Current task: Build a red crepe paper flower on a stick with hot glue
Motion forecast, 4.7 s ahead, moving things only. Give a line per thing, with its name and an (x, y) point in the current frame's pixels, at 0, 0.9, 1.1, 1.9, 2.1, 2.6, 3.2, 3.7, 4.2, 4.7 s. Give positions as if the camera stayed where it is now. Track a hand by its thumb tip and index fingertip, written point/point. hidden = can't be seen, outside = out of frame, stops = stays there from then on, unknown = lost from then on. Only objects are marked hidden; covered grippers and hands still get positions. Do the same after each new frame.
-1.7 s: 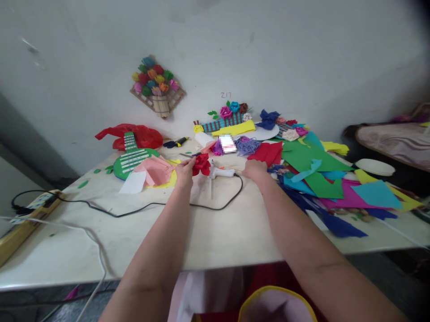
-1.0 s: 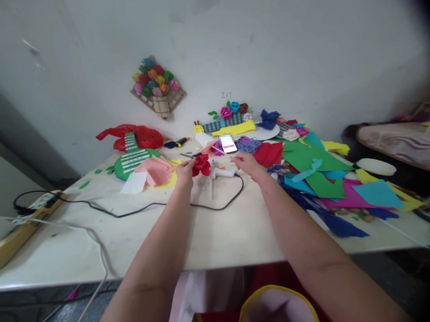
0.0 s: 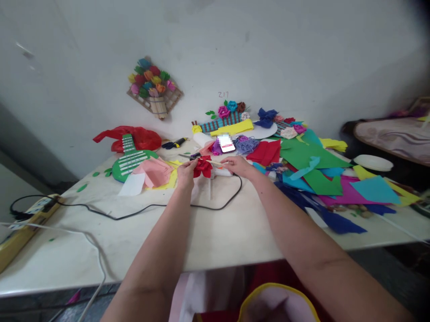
red crepe paper flower: (203, 167) (206, 169) (207, 170) (209, 171) (210, 171) (209, 170) (209, 174) stops
left hand: (200, 159)/(198, 161) (204, 160)/(202, 163) (205, 160)/(202, 163) (208, 162)/(206, 163) (208, 162)/(205, 163) (208, 161)/(205, 161) (208, 164)/(208, 160) (211, 167)/(211, 166) stops
right hand: (221, 166)/(220, 166) (218, 166)/(211, 156) (216, 164)/(212, 160) (213, 164)/(214, 160) (214, 164)/(215, 160) (216, 163)/(213, 158) (215, 166)/(211, 162) stops

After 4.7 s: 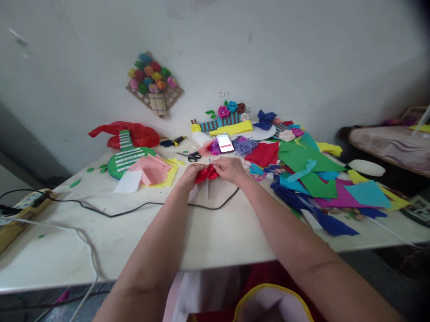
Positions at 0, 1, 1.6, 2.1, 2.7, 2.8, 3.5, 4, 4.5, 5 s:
left hand: (208, 167)/(208, 167) (208, 163)/(206, 158) (207, 164)/(205, 158) (206, 161)/(205, 159) (206, 164)/(204, 159) (207, 164)/(205, 158) (204, 163)/(206, 158) (203, 161)/(204, 161) stops

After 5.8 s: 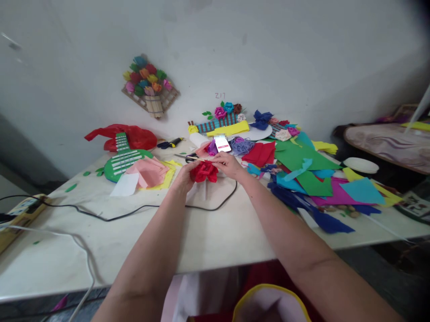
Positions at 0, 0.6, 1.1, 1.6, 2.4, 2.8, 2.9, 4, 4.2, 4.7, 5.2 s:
left hand: (201, 162)/(202, 162) (201, 163)/(202, 162) (202, 165)/(201, 163) (200, 166)/(201, 162) (203, 171)/(198, 152) (203, 171)/(200, 156) (203, 172)/(200, 157) (200, 173)/(200, 162) stops

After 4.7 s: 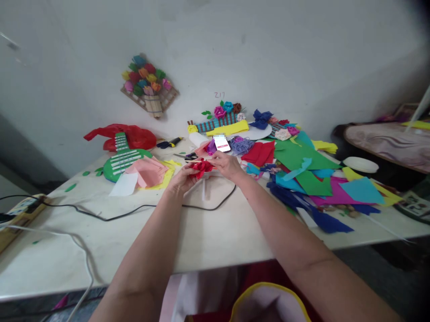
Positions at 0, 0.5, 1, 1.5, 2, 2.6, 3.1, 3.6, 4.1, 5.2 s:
thin wooden stick: (205, 159) (205, 159) (204, 158) (204, 156) (214, 160) (224, 166) (222, 162) (221, 163) (221, 164) (214, 164)
right hand: (212, 163)/(204, 162) (210, 163)/(203, 161) (212, 162)/(202, 160) (213, 162)/(204, 156) (216, 161)/(216, 161) (230, 165)/(231, 167) (225, 162)/(231, 168) (225, 163)/(226, 167) (224, 165)/(223, 166) (218, 164)/(215, 163)

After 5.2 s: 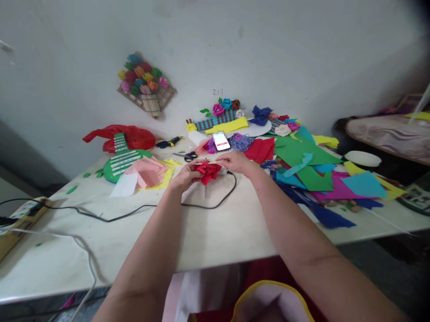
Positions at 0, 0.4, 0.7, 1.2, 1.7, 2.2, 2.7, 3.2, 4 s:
thin wooden stick: (214, 162) (205, 165) stops
right hand: (218, 162)/(215, 161) (212, 162)/(210, 159) (207, 163)/(213, 167) (209, 162)/(209, 165) (209, 162)/(208, 160) (210, 162)/(207, 161) stops

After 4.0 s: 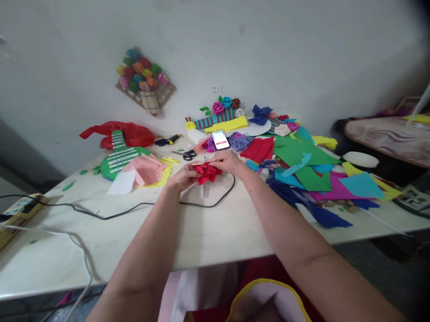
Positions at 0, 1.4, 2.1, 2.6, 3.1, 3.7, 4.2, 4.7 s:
red crepe paper flower: (206, 173) (205, 172) (205, 173) (204, 168) (203, 163) (201, 165) stops
left hand: (202, 175)/(204, 165) (202, 165)/(203, 166) (202, 165)/(204, 166) (203, 168)/(202, 157) (194, 163)/(196, 148) (195, 158)/(194, 162) (195, 162)/(195, 162) (196, 164)/(196, 157)
right hand: (209, 164)/(205, 162) (210, 164)/(206, 164) (210, 164)/(207, 166) (210, 160)/(206, 160) (211, 157)/(205, 153) (209, 158)/(204, 158) (207, 160)/(203, 161) (208, 161)/(206, 164)

